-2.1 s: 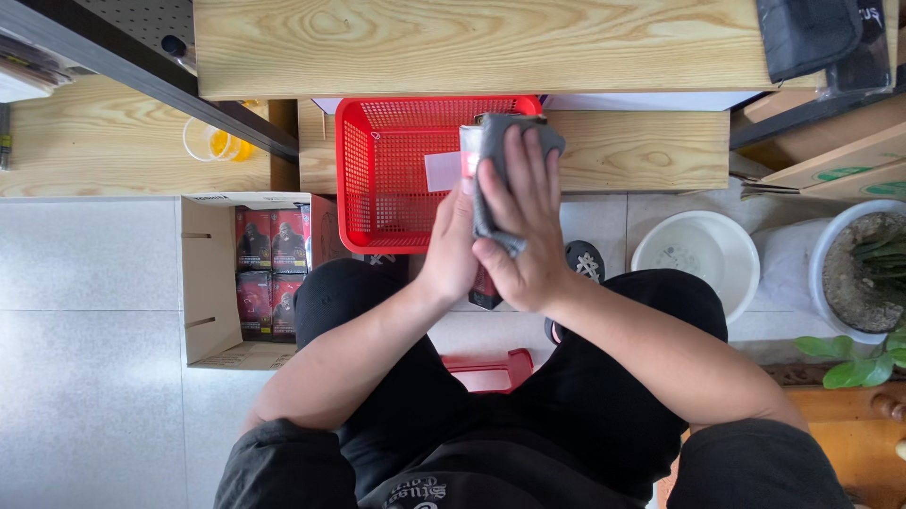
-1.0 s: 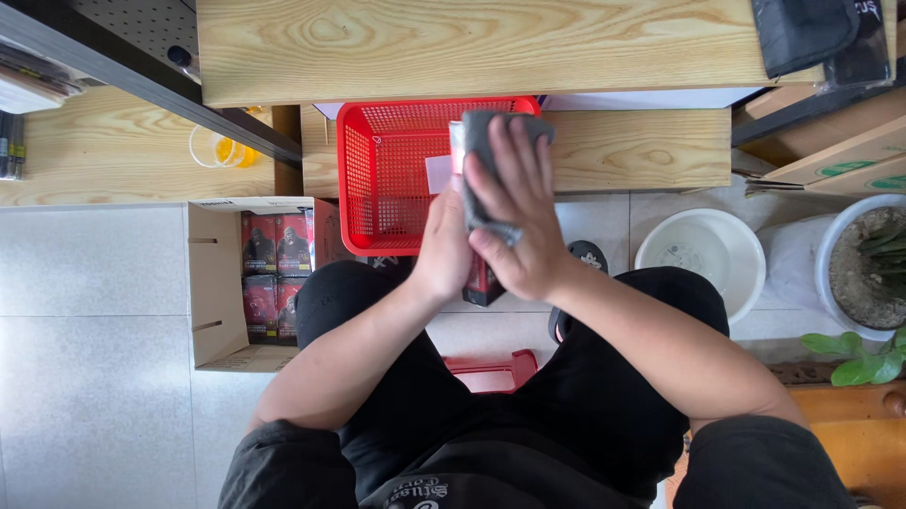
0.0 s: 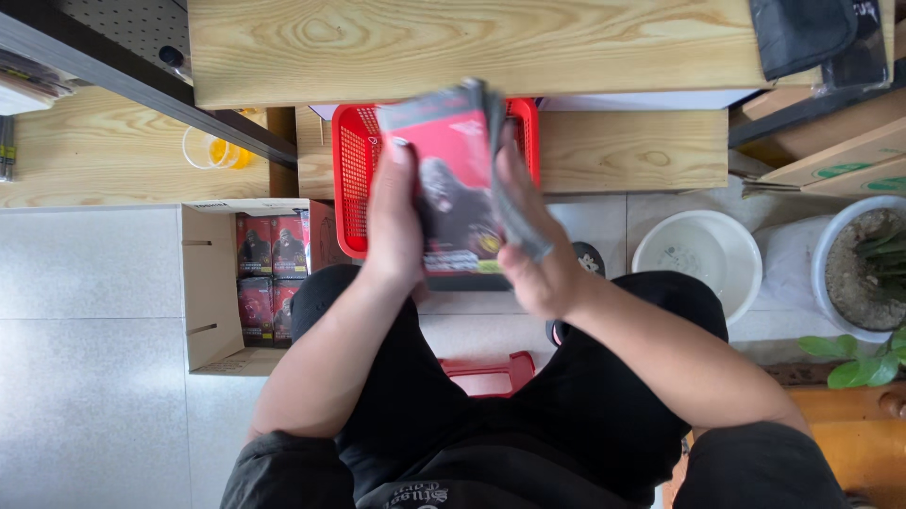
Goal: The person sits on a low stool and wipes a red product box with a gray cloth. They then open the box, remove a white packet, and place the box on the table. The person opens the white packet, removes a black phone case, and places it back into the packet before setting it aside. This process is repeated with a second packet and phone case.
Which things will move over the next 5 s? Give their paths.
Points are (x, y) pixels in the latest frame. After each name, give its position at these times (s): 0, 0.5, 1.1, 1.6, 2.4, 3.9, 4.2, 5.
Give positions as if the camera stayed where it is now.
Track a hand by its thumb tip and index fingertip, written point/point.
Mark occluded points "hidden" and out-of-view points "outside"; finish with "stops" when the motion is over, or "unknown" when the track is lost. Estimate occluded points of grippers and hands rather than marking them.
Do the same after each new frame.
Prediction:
red and black gorilla product box: (446, 187) (474, 203) (371, 144) (467, 186) (455, 162) (485, 220) (403, 152) (472, 213)
gray cloth: (507, 173) (534, 167) (470, 229) (530, 188) (466, 227) (526, 161) (439, 263) (506, 181)
left hand: (400, 138)/(422, 119) (446, 172)/(448, 128) (303, 115)/(345, 114) (423, 151)/(409, 128) (388, 142)/(487, 139) (489, 186)/(458, 131) (370, 123)/(346, 90) (480, 181)/(433, 113)
right hand: (503, 251)/(498, 151) (530, 227)/(527, 126) (473, 279)/(463, 202) (525, 227)/(517, 143) (441, 312)/(417, 245) (518, 237)/(510, 152) (461, 353)/(429, 271) (507, 265)/(492, 172)

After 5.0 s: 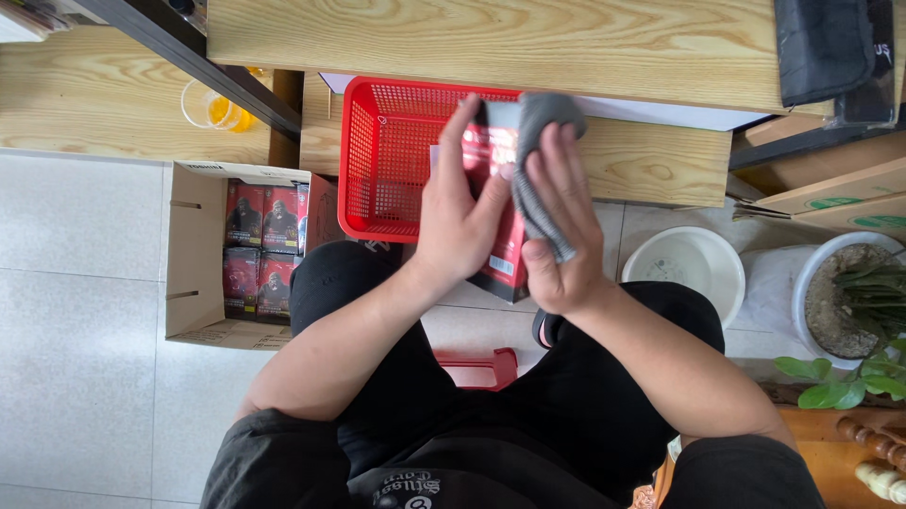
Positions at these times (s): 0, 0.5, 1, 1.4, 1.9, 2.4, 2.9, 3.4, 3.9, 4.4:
red and black gorilla product box: (498, 198) (454, 141) (535, 190) (469, 149) (504, 217) (476, 154) (535, 204) (553, 212) (554, 200) (506, 214)
gray cloth: (545, 167) (482, 222) (609, 130) (509, 188) (553, 154) (487, 206) (607, 164) (613, 164) (622, 159) (555, 158)
left hand: (510, 166)/(472, 90) (446, 113)/(403, 60) (510, 183)/(477, 102) (433, 125)/(448, 87) (498, 177)/(529, 158) (434, 125)/(482, 108) (523, 222)/(541, 149) (532, 248)/(555, 174) (520, 243)/(544, 167) (495, 166)/(526, 142)
right hand: (536, 253)/(530, 157) (494, 285)/(477, 215) (648, 163)/(618, 124) (495, 297)/(461, 219) (510, 252)/(525, 156) (456, 291)/(444, 217) (620, 214)/(592, 130) (636, 228)/(575, 148) (633, 165)/(592, 117) (515, 242)/(518, 148)

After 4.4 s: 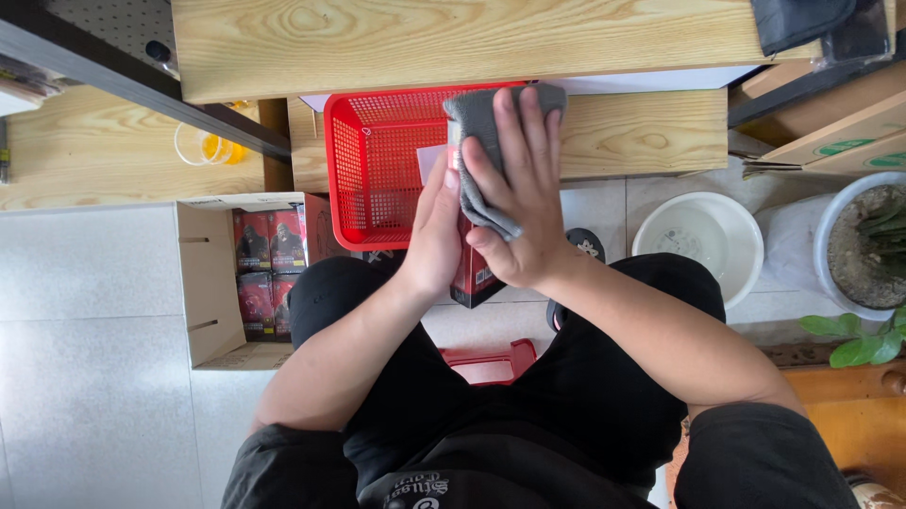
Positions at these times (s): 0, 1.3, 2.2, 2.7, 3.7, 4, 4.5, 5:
red and black gorilla product box: (474, 212) (434, 209) (445, 237) (374, 145) (468, 169) (469, 167) (491, 175) (489, 173)
gray cloth: (498, 153) (521, 165) (538, 142) (600, 60) (571, 46) stops
left hand: (454, 166)/(486, 137) (403, 216)/(372, 119) (365, 185)/(358, 151) (332, 149)/(364, 114) (485, 187)/(472, 105) (483, 183)/(484, 110) (500, 221)/(506, 143) (514, 219)/(481, 154)
right hand: (480, 240)/(469, 147) (565, 137)/(501, 122) (615, 103)/(514, 94) (692, 3)/(609, 3) (529, 150)/(522, 106) (526, 160)/(528, 109) (534, 153)/(539, 104) (533, 168)/(508, 165)

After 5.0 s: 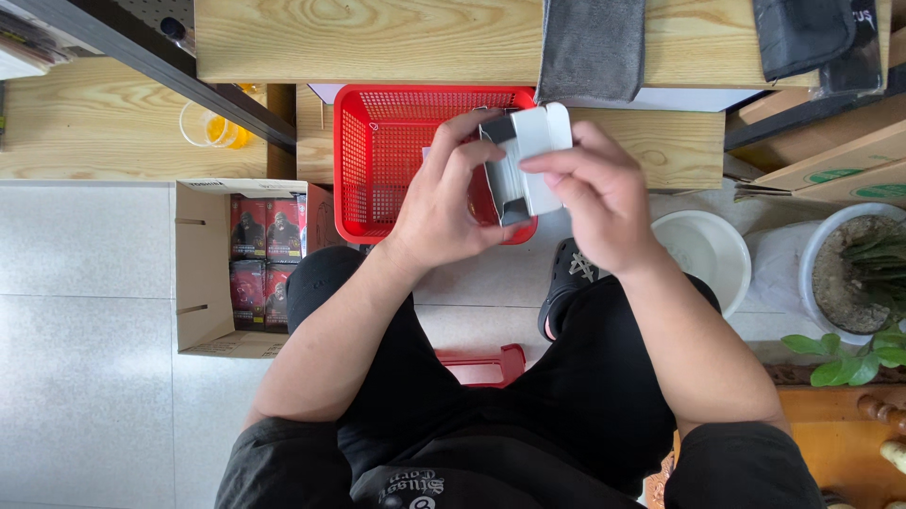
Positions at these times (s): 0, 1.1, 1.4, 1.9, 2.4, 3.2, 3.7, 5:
red and black gorilla product box: (504, 170) (516, 116) (522, 118) (518, 120) (531, 104) (516, 89) (529, 88) (385, 28)
left hand: (524, 218)/(498, 150) outside outside outside (423, 288)/(460, 298) (458, 134)/(448, 96) (532, 125)/(496, 89) (377, 60)/(322, 88)
right hand: (548, 167)/(523, 162) (545, 149)/(577, 137) (554, 149)/(587, 137) (557, 146)/(589, 135) (573, 131)/(602, 121) (617, 97)/(638, 81) (641, 69)/(575, 49) (610, 55)/(610, 53)

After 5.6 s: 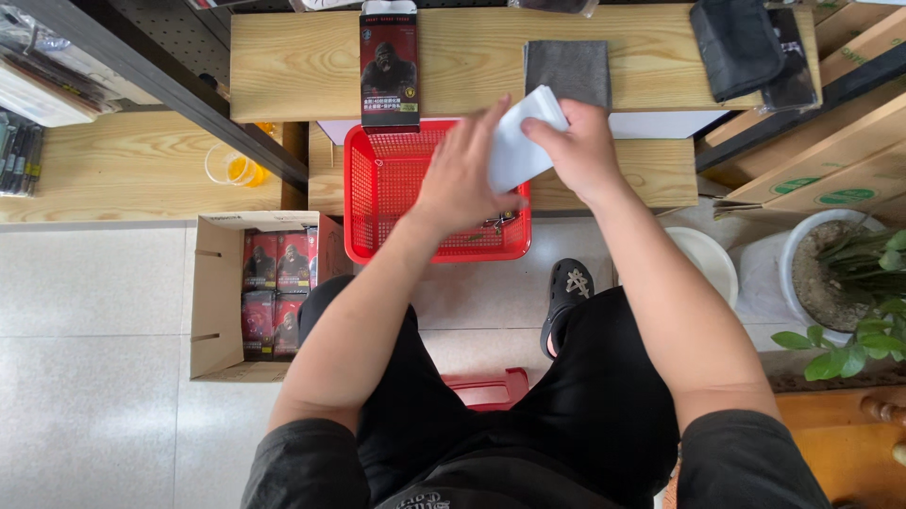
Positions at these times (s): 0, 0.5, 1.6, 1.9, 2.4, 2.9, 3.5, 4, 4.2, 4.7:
gray cloth: (569, 75) (565, 74) (588, 60) stops
stack of white packets: (521, 139) (457, 69) (483, 60) (483, 83) (478, 69) (478, 73) (477, 64) stops
single white packet: hidden hidden hidden hidden hidden (484, 67) (458, 131) (463, 145) (475, 142) (489, 172)
black phone-shaped screen protector: hidden hidden hidden hidden hidden hidden hidden hidden (476, 68) (506, 94)
left hand: (522, 209)/(504, 95) (490, 113)/(431, 53) (460, 80)/(453, 41) (462, 101)/(464, 86) (477, 85)/(453, 60) (479, 90)/(449, 59) (441, 82)/(495, 85) (454, 103)/(496, 108) (465, 102)/(509, 114) (485, 132)/(531, 148)
right hand: (527, 123)/(532, 128) (538, 87)/(542, 73) (499, 76)/(495, 68) (501, 95)/(504, 109) (501, 78)/(506, 69) (491, 91)/(508, 54) (464, 177)/(465, 194) (466, 199)/(470, 206) (476, 181)/(475, 181) (558, 121)/(519, 87)

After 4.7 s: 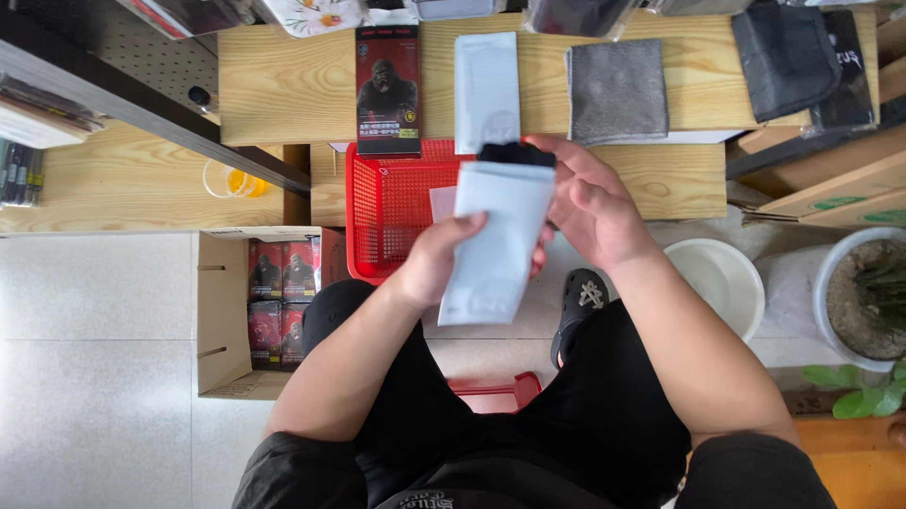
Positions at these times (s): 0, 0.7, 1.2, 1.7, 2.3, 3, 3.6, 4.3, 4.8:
single white packet: (494, 243) (547, 300) (550, 304) (519, 264) (491, 243) (447, 217) (473, 232) (476, 229) (475, 238)
black phone-shaped screen protector: (515, 156) (591, 192) (599, 188) (522, 253) (497, 235) (455, 208) (480, 226) (483, 224) (487, 230)
left hand: (489, 204)/(543, 211) (541, 279)/(607, 267) (532, 247)/(611, 271) (486, 199)/(568, 225) (456, 192)/(525, 184) (406, 168)/(480, 167) (440, 184)/(503, 173) (441, 179)/(511, 176) (450, 185)/(516, 177)
right hand: (575, 190)/(531, 140) (668, 142)/(602, 116) (684, 110)/(617, 104) (565, 168)/(522, 173) (540, 225)/(514, 154) (476, 341)/(426, 285) (498, 297)/(451, 241) (507, 303)/(471, 235) (497, 296)/(448, 239)

